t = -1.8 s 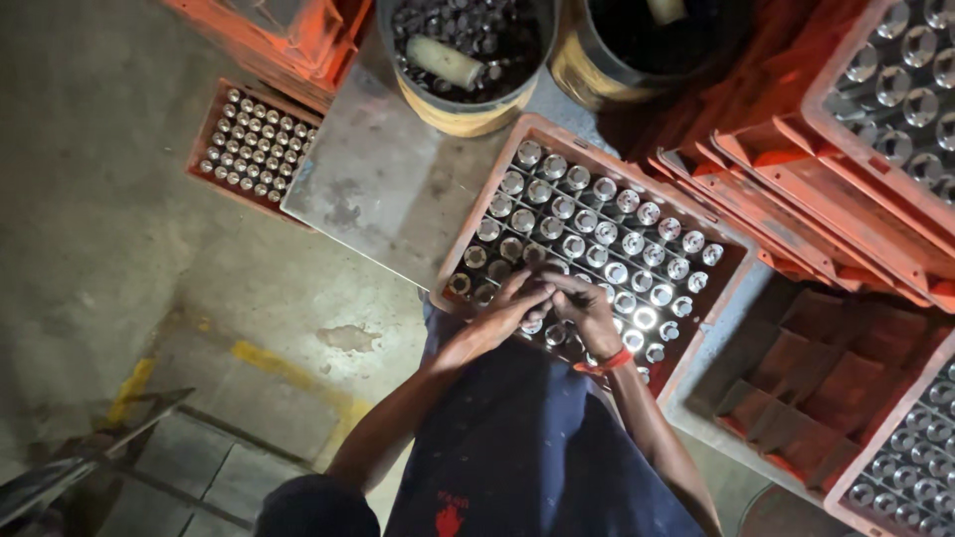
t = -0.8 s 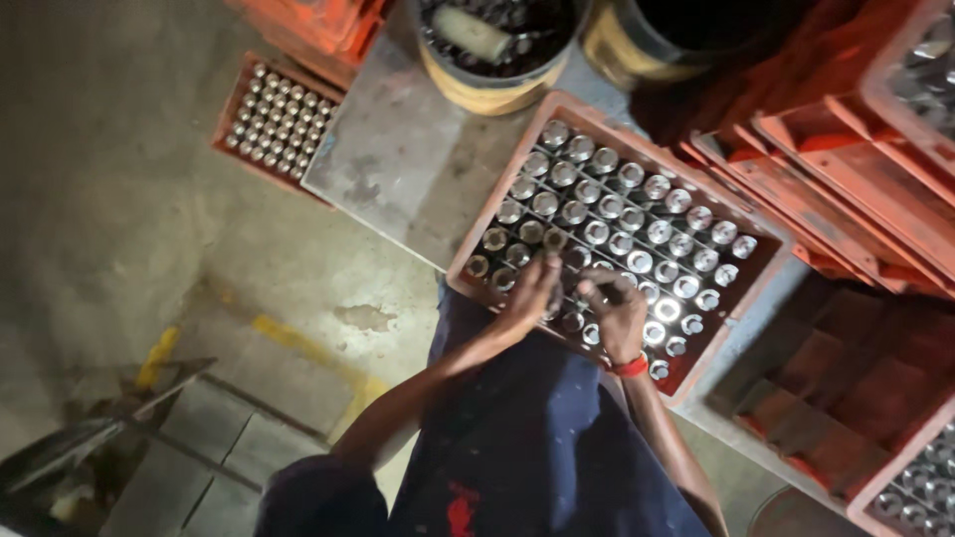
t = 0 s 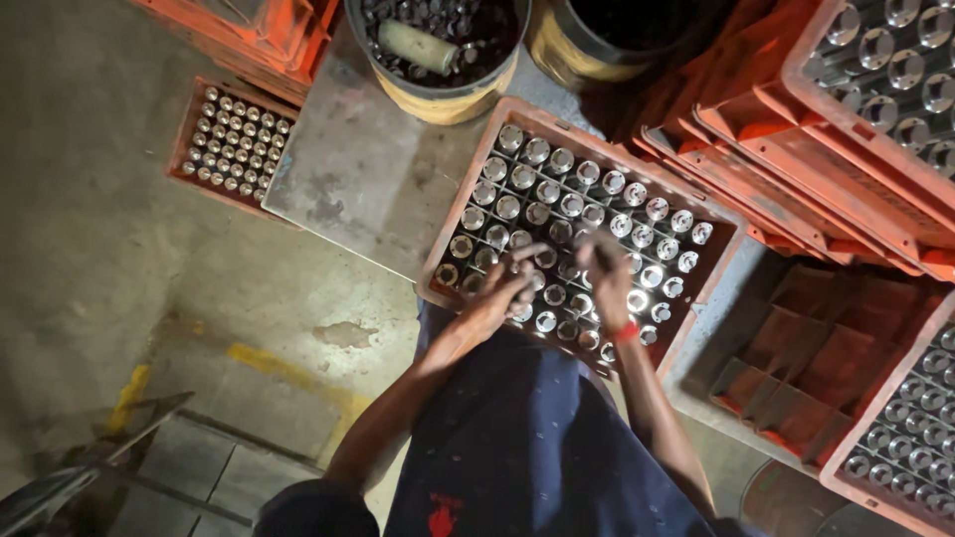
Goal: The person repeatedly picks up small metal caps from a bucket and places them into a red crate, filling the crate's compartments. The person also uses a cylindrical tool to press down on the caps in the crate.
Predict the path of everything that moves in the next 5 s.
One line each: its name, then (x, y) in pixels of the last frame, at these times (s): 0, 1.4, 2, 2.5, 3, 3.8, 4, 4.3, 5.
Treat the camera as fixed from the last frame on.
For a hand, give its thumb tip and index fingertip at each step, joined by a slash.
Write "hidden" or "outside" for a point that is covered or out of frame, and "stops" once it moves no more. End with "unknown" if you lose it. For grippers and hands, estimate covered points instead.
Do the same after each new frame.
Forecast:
handful of small metal caps: hidden hidden hidden hidden hidden (466, 74) (560, 260) (540, 290) (565, 293)
left hand: (527, 268)/(540, 253) (499, 238)/(558, 248) (491, 238)/(551, 240) (503, 244)/(553, 247) (477, 62)/(477, 51) (456, 16)/(470, 39) (589, 241)/(567, 261) (549, 253)/(544, 274) (572, 266)/(573, 281)
right hand: (586, 240)/(582, 238) (625, 227)/(631, 226) (598, 243)/(600, 228) (625, 243)/(635, 239) (681, 252)/(681, 249) (666, 276)/(670, 266) (622, 282)/(624, 263) (625, 253)/(639, 238) (602, 275)/(592, 261)

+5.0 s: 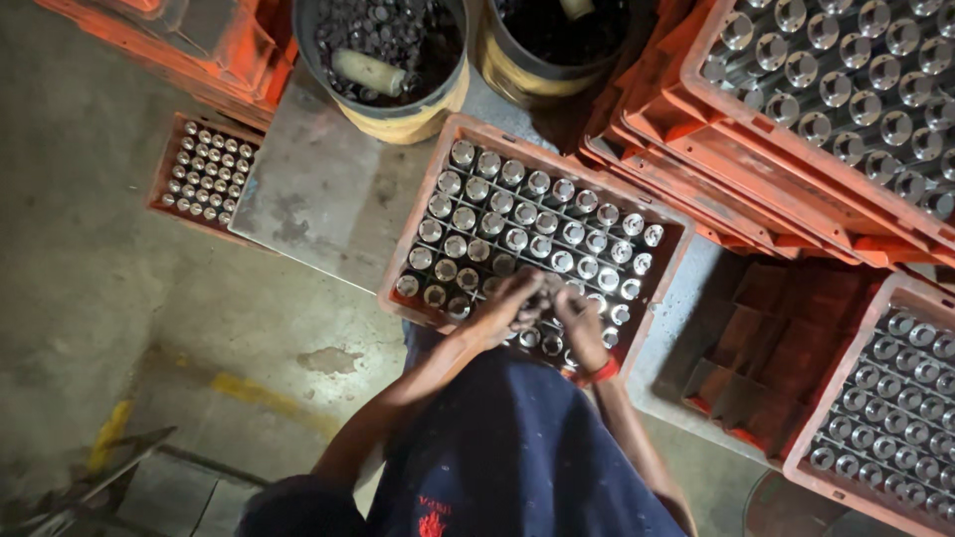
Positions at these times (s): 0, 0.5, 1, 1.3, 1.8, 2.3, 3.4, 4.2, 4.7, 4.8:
cream cylindrical pressing tool: (369, 72) (369, 72) (369, 72) (369, 72) (369, 72) (369, 72) (369, 72) (369, 72) (369, 72) (384, 93)
handful of small metal caps: (531, 303) (510, 304) (520, 296) (517, 297) (504, 297) (518, 314) (516, 282) (474, 288) (388, 105) hidden
left hand: (536, 276)/(539, 291) (508, 266)/(520, 284) (534, 282)/(546, 276) (530, 274)/(535, 283) (508, 272)/(512, 277) (531, 296)/(537, 299) (503, 255)/(515, 267) (460, 263)/(471, 271) (369, 62)/(393, 76) outside
right hand: (568, 284)/(559, 271) (618, 271)/(621, 266) (600, 268)/(600, 261) (599, 262)/(603, 267) (624, 221)/(636, 221) (592, 297)/(596, 291) (562, 304)/(566, 304) (677, 225)/(695, 226) (657, 235)/(672, 246) (691, 225)/(674, 239)

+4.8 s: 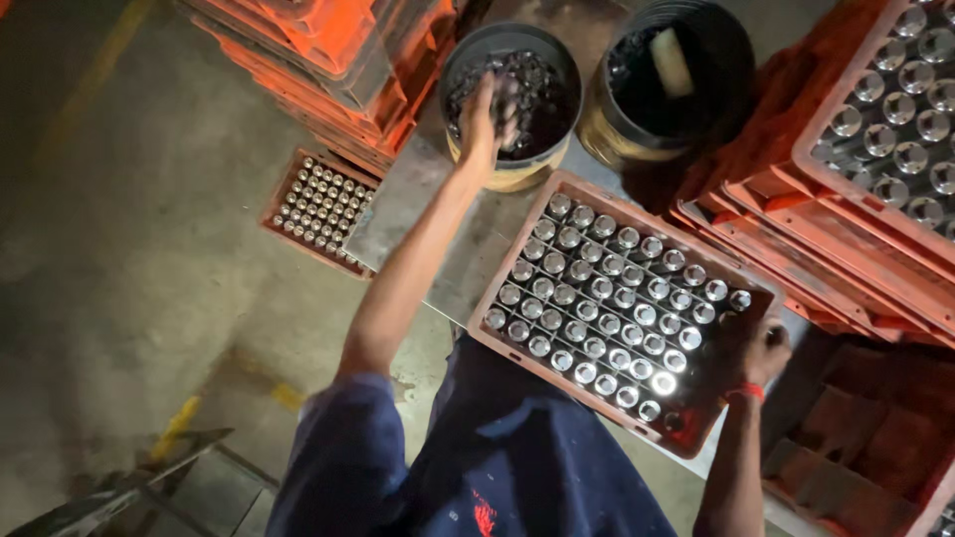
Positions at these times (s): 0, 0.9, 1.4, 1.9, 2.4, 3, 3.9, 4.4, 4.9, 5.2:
cream cylindrical pressing tool: (493, 148) (603, 326) (712, 399) (692, 412) (727, 459) (736, 420) (779, 374) (812, 335) (747, 293) (728, 274)
left hand: (488, 63)/(513, 78) (618, 316)/(608, 273) (681, 439)/(673, 375) (651, 418)/(637, 386) (525, 238)/(505, 247) (531, 233)/(508, 240) (529, 234)/(501, 231) (524, 230)/(497, 221) stops
right hand: (778, 300)/(757, 313) (625, 378)/(680, 334) (734, 410)/(746, 384) (696, 422)/(749, 398) (702, 458)/(752, 454) (708, 429)/(720, 424) (766, 376)/(793, 371) (791, 324)/(836, 316) (728, 298)/(757, 266) (707, 290)/(740, 260)

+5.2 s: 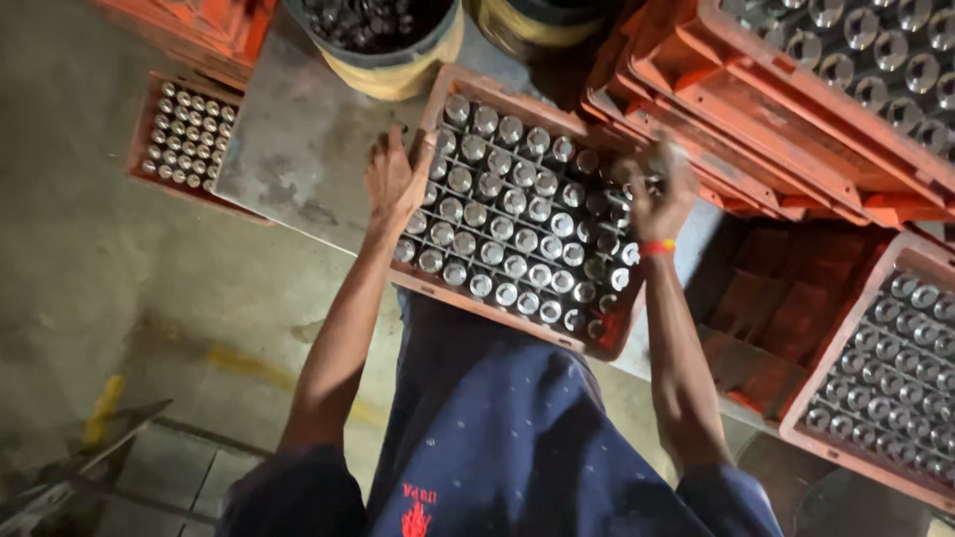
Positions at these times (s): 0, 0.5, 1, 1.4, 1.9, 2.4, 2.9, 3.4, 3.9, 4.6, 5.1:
cream cylindrical pressing tool: (645, 163) (647, 211) (695, 180) (620, 230) (590, 261) (581, 295) (572, 322) (576, 329) (586, 267) (571, 235) (568, 200)
left hand: (435, 137)/(401, 125) (439, 133)/(416, 151) (438, 131)/(420, 151) (433, 132)/(418, 158) (431, 130)/(417, 158) (433, 129)/(417, 155) (431, 129)/(414, 158) (434, 131)/(420, 157) (443, 130)/(430, 158) (444, 139)/(436, 161) (415, 208)/(392, 185)
right hand: (626, 183)/(656, 146) (629, 211)/(656, 179) (684, 176)/(743, 157) (604, 235)/(627, 208) (590, 275)/(607, 252) (589, 304)/(603, 288) (582, 341)/(590, 326) (568, 330)/(581, 322) (558, 278)/(581, 261) (557, 263)/(572, 234) (580, 218)/(590, 200)

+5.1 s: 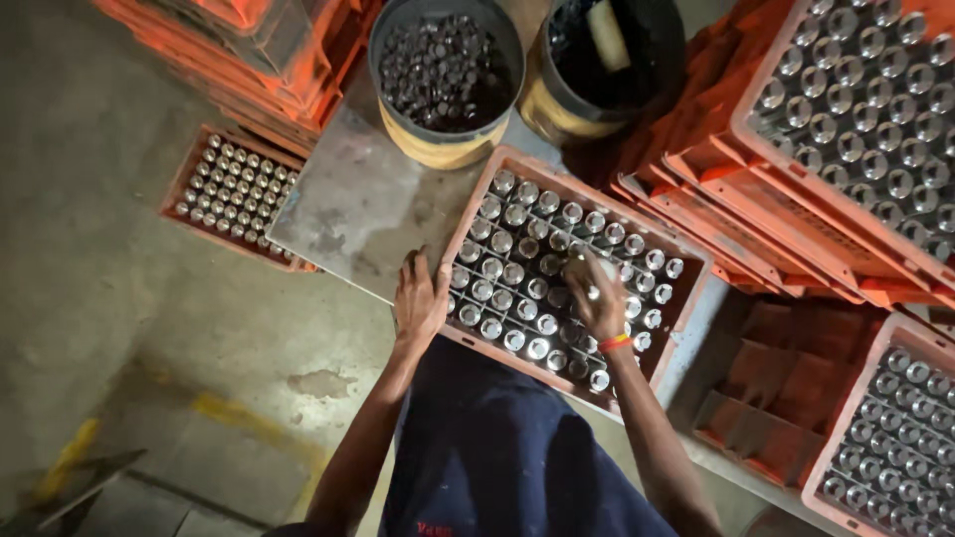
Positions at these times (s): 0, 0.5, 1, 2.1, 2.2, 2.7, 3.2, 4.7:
cream cylindrical pressing tool: (591, 272) (642, 249) (659, 240) (640, 215) (639, 213) (625, 192) (574, 222) (579, 255)
left hand: (446, 269)/(425, 247) (438, 261)/(421, 251) (439, 262)/(424, 250) (440, 262)/(426, 251) (439, 261)/(424, 250) (447, 261)/(434, 253) (454, 263)/(441, 255) (458, 265)/(444, 258)
right hand: (601, 289)/(612, 273) (628, 267)/(660, 249) (637, 237)/(672, 218) (627, 214)/(658, 191) (625, 213)/(653, 190) (607, 192)/(639, 166) (570, 223)/(592, 196) (558, 265)/(583, 247)

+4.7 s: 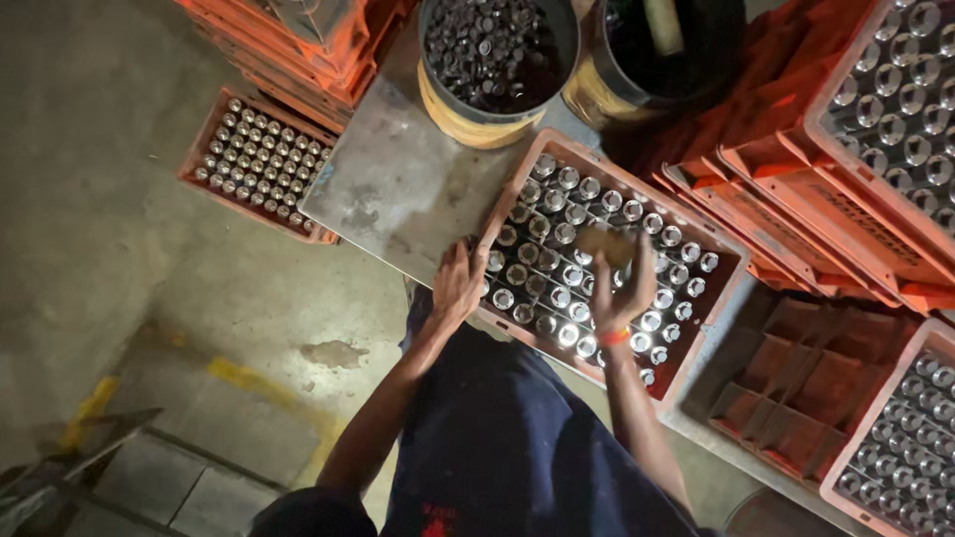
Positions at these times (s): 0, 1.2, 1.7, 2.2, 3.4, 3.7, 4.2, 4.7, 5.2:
cream cylindrical pressing tool: (612, 246) (581, 310) (585, 267) (592, 322) (558, 274) (539, 262) (547, 255) (560, 250) (562, 233)
right hand: (588, 255)/(617, 239) (580, 312)/(602, 287) (575, 282)/(596, 259) (574, 332)/(602, 326) (547, 284)/(571, 265) (525, 272)/(546, 252) (523, 265)/(540, 247) (542, 242)/(556, 215) (551, 207)/(564, 192)

